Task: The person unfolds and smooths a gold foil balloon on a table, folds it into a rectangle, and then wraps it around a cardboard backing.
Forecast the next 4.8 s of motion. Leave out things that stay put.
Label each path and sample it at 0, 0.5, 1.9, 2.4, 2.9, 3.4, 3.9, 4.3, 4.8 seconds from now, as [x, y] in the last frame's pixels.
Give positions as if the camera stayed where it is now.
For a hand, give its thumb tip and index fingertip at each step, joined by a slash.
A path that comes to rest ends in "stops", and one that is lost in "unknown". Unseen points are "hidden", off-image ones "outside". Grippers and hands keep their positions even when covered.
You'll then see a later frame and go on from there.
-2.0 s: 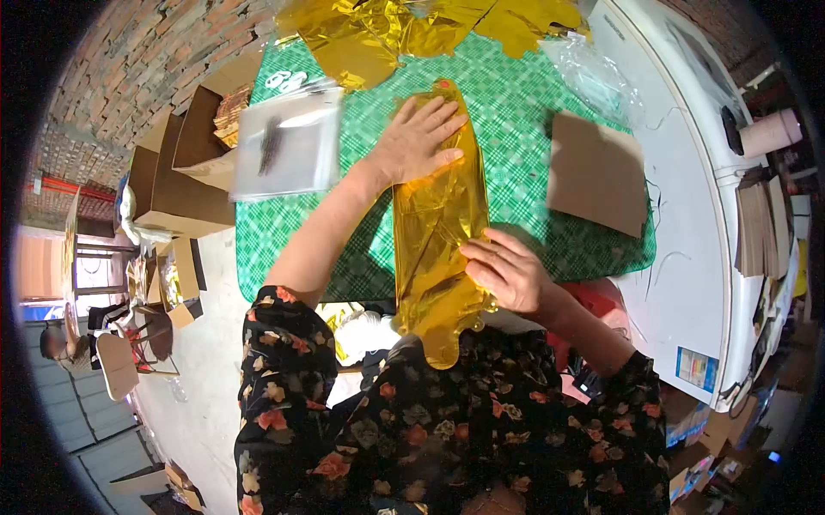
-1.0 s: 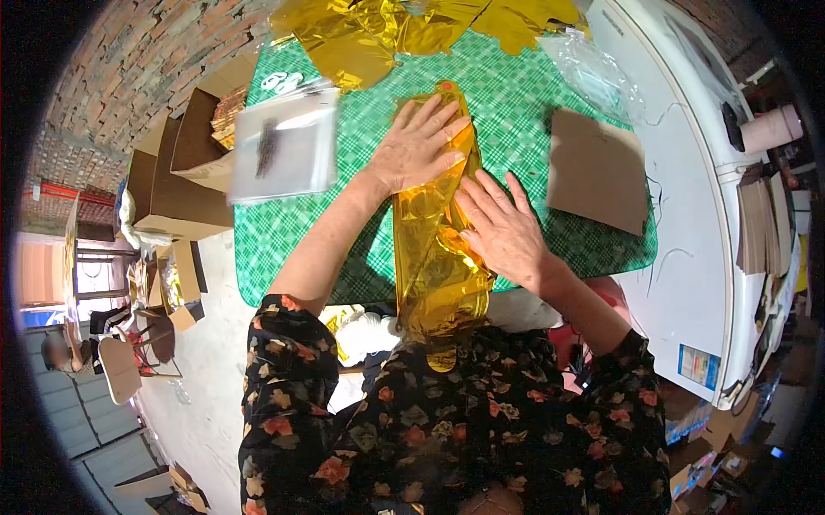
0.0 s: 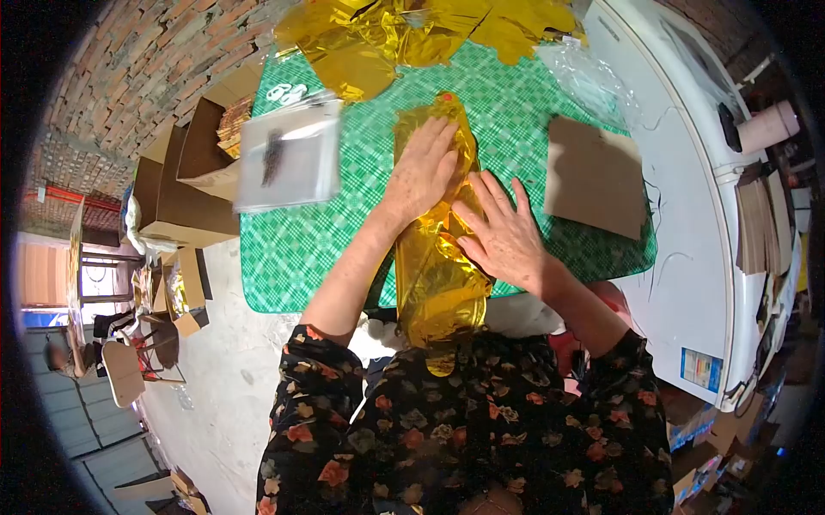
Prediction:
left hand: [452, 157]/[453, 124] [461, 165]/[461, 136] [440, 146]/[433, 116] [450, 154]/[440, 125] [443, 159]/[439, 126] [446, 161]/[436, 141] [440, 165]/[447, 147] [442, 168]/[457, 141] [445, 170]/[455, 141]
right hand: [461, 241]/[459, 203] [459, 241]/[456, 201] [472, 197]/[480, 164] [454, 194]/[453, 172] [459, 213]/[457, 174] [456, 212]/[460, 175] [456, 211]/[461, 178] stops

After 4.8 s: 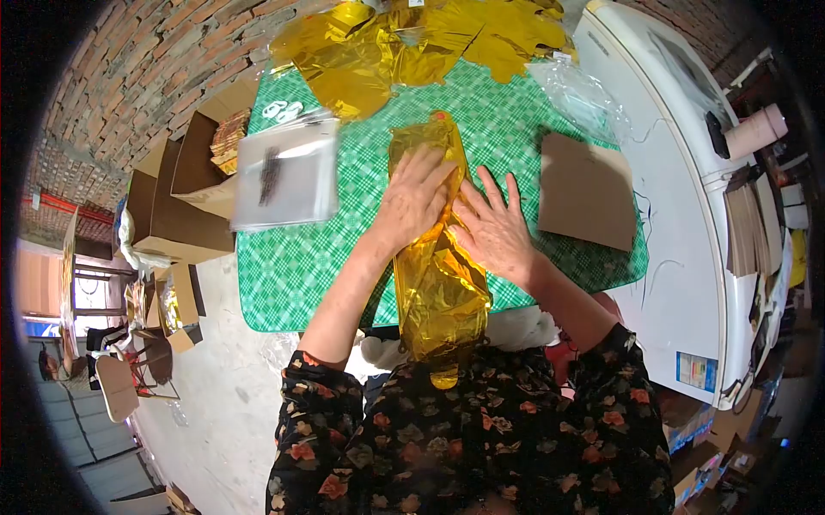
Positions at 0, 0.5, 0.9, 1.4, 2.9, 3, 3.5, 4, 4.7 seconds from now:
gold foil balloon: [438, 247] [438, 247] [439, 246] [446, 243] [452, 243] [458, 244] [442, 263] [442, 263] [436, 254]
cardboard backing sheet: [585, 191] [585, 191] [585, 191] [585, 191] [584, 197] [583, 198] [530, 214] [431, 178] [430, 174]
left hand: [442, 190]/[451, 161] [446, 188]/[450, 164] [449, 193]/[452, 164] [453, 197]/[451, 157] [447, 196]/[449, 177] [457, 197]/[461, 182] [497, 193]/[503, 199] [397, 181]/[392, 183] [436, 191]/[441, 160]
right hand: [453, 229]/[458, 202] [450, 234]/[451, 201] [458, 263]/[451, 237] outside [580, 245]/[582, 229] [579, 246]/[582, 231] [553, 262]/[553, 233] [467, 223]/[447, 196] [463, 220]/[445, 195]

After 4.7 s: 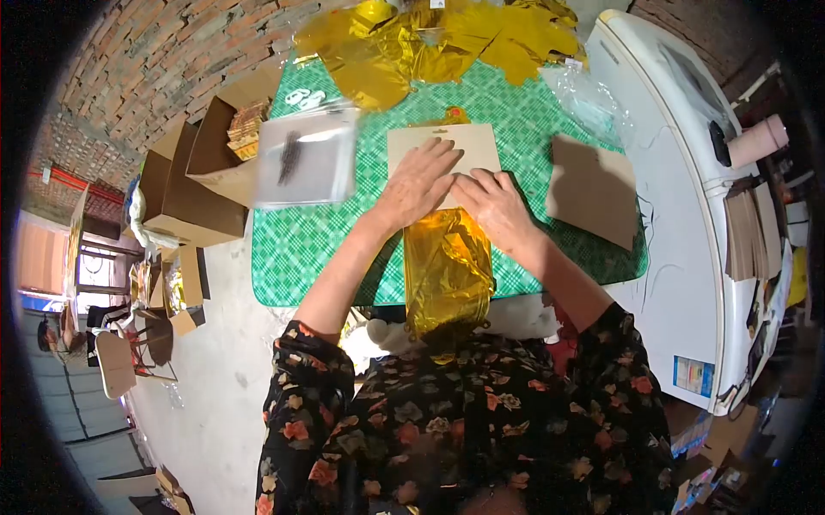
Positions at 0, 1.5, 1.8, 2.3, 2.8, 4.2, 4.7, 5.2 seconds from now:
gold foil balloon: [447, 234] [440, 151] [437, 156] [440, 164] stops
left hand: [449, 179]/[455, 151] [392, 125]/[430, 127] [414, 143]/[408, 121] [418, 149]/[403, 119] [425, 150]/[404, 119] [422, 149]/[402, 118] [413, 151]/[399, 130] [406, 151]/[400, 132]
right hand: [473, 208]/[457, 184] [463, 136]/[466, 144] [473, 137]/[474, 146] [473, 175]/[479, 177] [480, 206]/[493, 177] [476, 207]/[491, 188] [476, 205]/[490, 187] [495, 214]/[497, 194]

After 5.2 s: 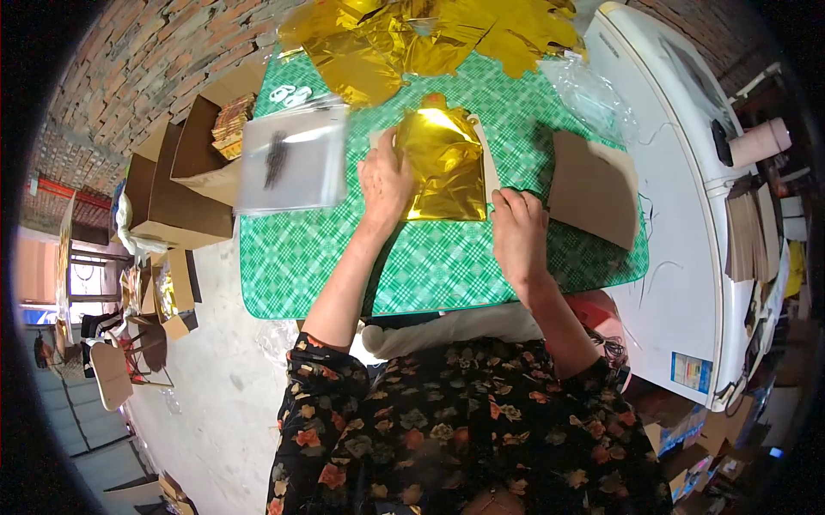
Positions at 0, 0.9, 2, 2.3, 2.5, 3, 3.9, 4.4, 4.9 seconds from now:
gold foil balloon: [443, 165] [443, 168] [437, 175] stops
cardboard backing sheet: [436, 173] [436, 174] [434, 185] [434, 186] [433, 185] [434, 189] stops
left hand: [400, 150]/[393, 130] [407, 151]/[392, 126] [398, 177]/[372, 142] [399, 178]/[374, 142] [394, 178]/[370, 144] [426, 204]/[419, 160] [404, 204]/[377, 160] [394, 207]/[378, 162] [377, 215]/[381, 164]
right hand: [495, 216]/[498, 195] [478, 231]/[495, 211] [474, 239]/[488, 214] [480, 236]/[489, 214] [486, 228]/[492, 205] [499, 161]/[497, 150] [472, 133]/[482, 124] stops

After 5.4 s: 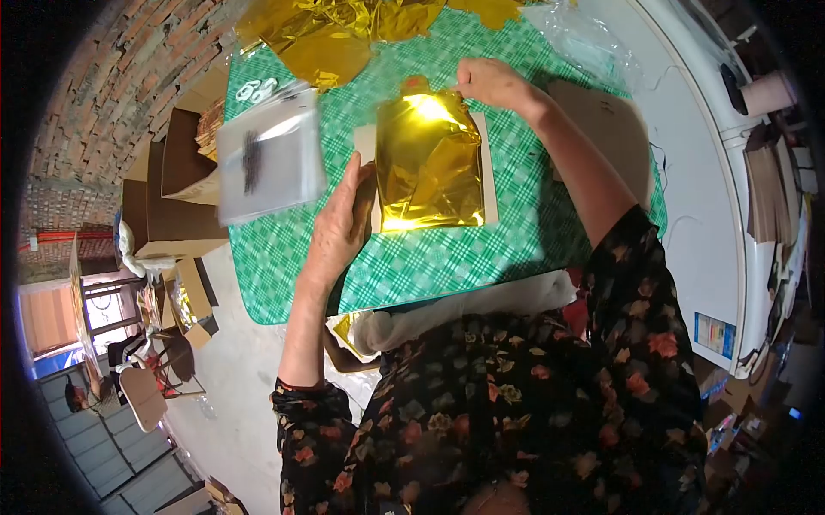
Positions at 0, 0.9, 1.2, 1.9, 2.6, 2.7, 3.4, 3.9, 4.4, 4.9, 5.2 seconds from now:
left hand: [367, 201]/[358, 152] [366, 206]/[362, 161] [368, 202]/[364, 164] [370, 203]/[374, 174] [370, 206]/[378, 177] [370, 207]/[378, 178] [369, 210]/[378, 180] [464, 230]/[436, 166] [476, 229]/[445, 167] unknown
right hand: [455, 86]/[465, 81] [452, 89]/[468, 81] [457, 72]/[462, 68] [412, 161]/[388, 131] [438, 210]/[416, 165] [439, 208]/[419, 164] [436, 209]/[415, 167] [435, 212]/[417, 168] [457, 167]/[442, 128] [465, 120]/[473, 120] [459, 105]/[465, 115]

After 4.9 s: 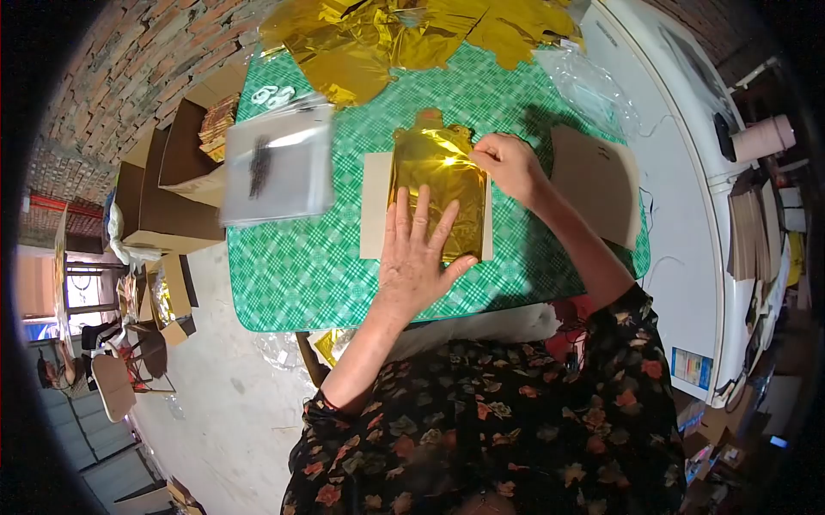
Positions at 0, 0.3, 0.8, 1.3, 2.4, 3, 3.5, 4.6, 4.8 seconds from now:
right hand: [473, 155]/[480, 156] [469, 140]/[473, 150] [481, 151]/[488, 143] [467, 192]/[478, 175] [462, 152]/[478, 145] [456, 179]/[473, 191] [455, 147]/[464, 158] [467, 154]/[466, 146] [479, 191]/[473, 177]

